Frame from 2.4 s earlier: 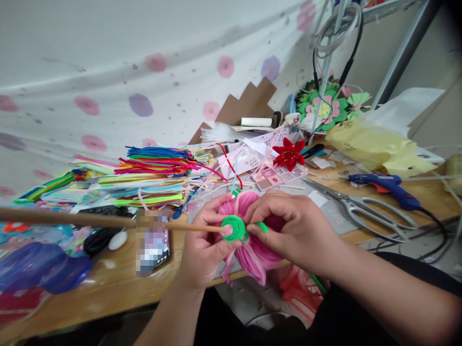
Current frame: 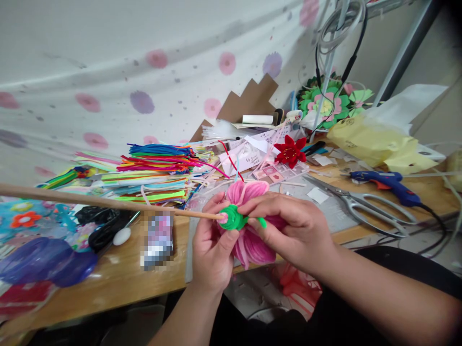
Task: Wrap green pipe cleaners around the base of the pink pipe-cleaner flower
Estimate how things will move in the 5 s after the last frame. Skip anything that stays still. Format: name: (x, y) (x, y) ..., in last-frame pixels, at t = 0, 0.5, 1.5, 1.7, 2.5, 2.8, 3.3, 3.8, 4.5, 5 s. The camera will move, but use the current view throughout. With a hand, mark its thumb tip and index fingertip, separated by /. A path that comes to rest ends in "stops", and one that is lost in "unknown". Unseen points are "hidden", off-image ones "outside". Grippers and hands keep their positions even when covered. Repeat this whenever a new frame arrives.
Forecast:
pink pipe-cleaner flower on wooden stick: (248, 231) (247, 233) (257, 246) (263, 266) (248, 225) (247, 227) (258, 239) (255, 246) (245, 234) (275, 241)
green pipe cleaner: (232, 217) (232, 219) (238, 236) (245, 253) (237, 210) (236, 213) (248, 221) (245, 225) (234, 215) (274, 212)
left hand: (234, 229)/(226, 208) (229, 225)/(224, 213) (245, 247)/(239, 220) (245, 258)/(250, 236) (229, 214)/(236, 201) (232, 218)/(227, 206) (242, 226)/(239, 206) (242, 232)/(246, 214) (229, 219)/(233, 207) (209, 204)/(210, 182)
right hand: (255, 221)/(251, 225) (254, 222)/(249, 228) (255, 220)/(255, 227) (257, 229)/(250, 218) (252, 212)/(250, 215) (249, 216)/(248, 221) (253, 223)/(253, 217) (251, 229)/(246, 221) (241, 228)/(230, 194) (284, 223)/(269, 190)

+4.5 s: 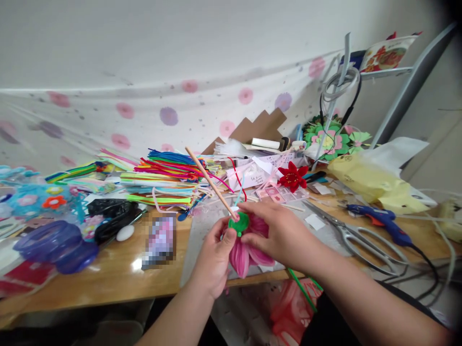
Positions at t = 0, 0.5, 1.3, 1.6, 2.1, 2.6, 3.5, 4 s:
pink pipe-cleaner flower on wooden stick: (247, 242) (272, 248) (272, 299) outside outside outside outside outside
green pipe cleaner: (239, 224) (274, 224) (262, 264) (254, 322) outside outside (270, 337) (271, 330)
left hand: (235, 226)/(238, 218) (222, 211)/(223, 193) (263, 262)/(259, 232) (250, 310)/(256, 287) (221, 321)/(239, 336) outside/(276, 338) (267, 337)/(280, 334) (271, 328)/(280, 331)
right hand: (244, 236)/(238, 206) (282, 233)/(272, 206) (268, 259)/(251, 254) (260, 319)/(248, 311) outside outside outside outside

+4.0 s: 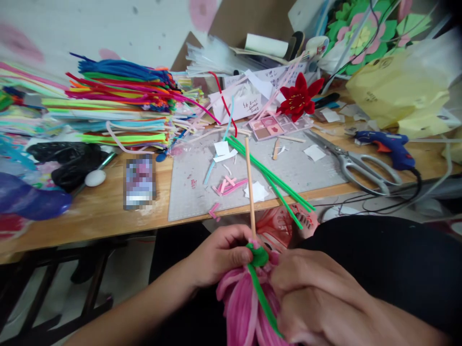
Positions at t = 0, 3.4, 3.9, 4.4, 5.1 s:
pink pipe-cleaner flower on wooden stick: (250, 293) (253, 317) (253, 298) (261, 300) (252, 314)
green pipe cleaner: (258, 258) (249, 267) (243, 266) (247, 264) (245, 269)
blue hot glue gun: (388, 145) hidden (431, 200) (395, 139) (398, 150)
left hand: (258, 255)/(266, 251) (241, 285)/(261, 253) (240, 285)/(257, 250) (245, 287)/(261, 248) (239, 279)/(257, 250)

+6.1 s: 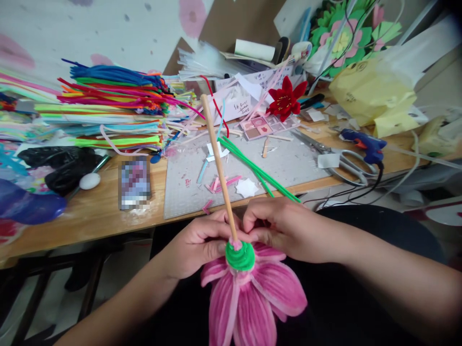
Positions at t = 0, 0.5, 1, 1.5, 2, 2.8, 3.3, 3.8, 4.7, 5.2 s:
pink pipe-cleaner flower on wooden stick: (247, 291) (248, 294) (244, 298) (240, 312) (244, 307) (244, 306) (240, 287) (244, 286) (246, 271) (249, 257)
green pipe cleaner: (240, 257) (240, 260) (240, 261) (234, 278) (235, 269) (234, 275) (235, 248) (239, 249) (240, 238) (246, 220)
left hand: (234, 248)/(251, 242) (235, 253)/(248, 237) (235, 254)/(238, 246) (237, 271)/(230, 266) (232, 261)/(230, 258) (232, 268)/(224, 261) (224, 248)/(229, 250) (223, 246)/(232, 258) (229, 230)/(224, 230) (233, 218)/(227, 209)
right hand: (249, 237)/(252, 240) (244, 245)/(252, 245) (246, 245)/(243, 254) (242, 279)/(238, 265) (244, 272)/(243, 259) (240, 277)/(240, 265) (241, 250)/(231, 240) (249, 235)/(238, 248) (237, 224)/(239, 221) (243, 195)/(245, 203)

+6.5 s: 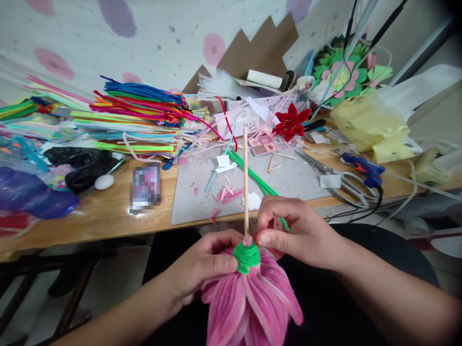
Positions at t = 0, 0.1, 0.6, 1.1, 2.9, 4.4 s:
pink pipe-cleaner flower on wooden stick: (250, 292) (248, 294) (248, 267) (247, 280) (245, 262) (236, 259)
green pipe cleaner: (247, 257) (244, 259) (237, 246) (241, 250) (239, 235) (225, 236)
blue hot glue gun: (365, 168) (365, 168) (363, 158) (396, 151) (314, 226) (351, 154)
left hand: (242, 266)/(249, 253) (242, 265)/(245, 255) (230, 248)/(235, 232) (234, 255)/(236, 235) (234, 243)/(239, 234) (217, 237)/(230, 230)
right hand: (251, 242)/(264, 243) (248, 261)/(268, 257) (355, 156)/(353, 158) (380, 157)/(394, 160) (305, 248)/(304, 250) (337, 157)/(337, 159)

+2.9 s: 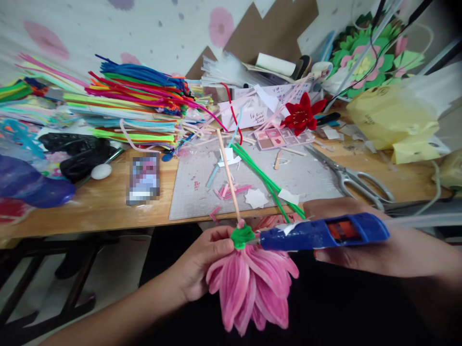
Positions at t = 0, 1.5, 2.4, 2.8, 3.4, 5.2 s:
pink pipe-cleaner flower on wooden stick: (249, 268) (238, 263) (221, 240) (222, 249) (236, 278) (241, 288)
green pipe cleaner: (243, 236) (228, 237) (212, 214) (212, 220) (230, 243) (237, 252)
blue hot glue gun: (328, 233) (371, 152) (379, 166) stops
green pipe cleaner: (268, 181) (268, 181) (285, 156) (334, 124) (341, 186) (310, 241)
left hand: (238, 246)/(243, 235) (219, 238)/(233, 230) (205, 221)/(215, 214) (207, 226)/(220, 217) (219, 249)/(234, 237) (235, 263)/(241, 243)
right hand: (320, 258)/(320, 262) (357, 155)/(355, 156) (273, 159)/(272, 161) (327, 124)/(324, 123) (313, 208)/(292, 190) (275, 275)/(249, 270)

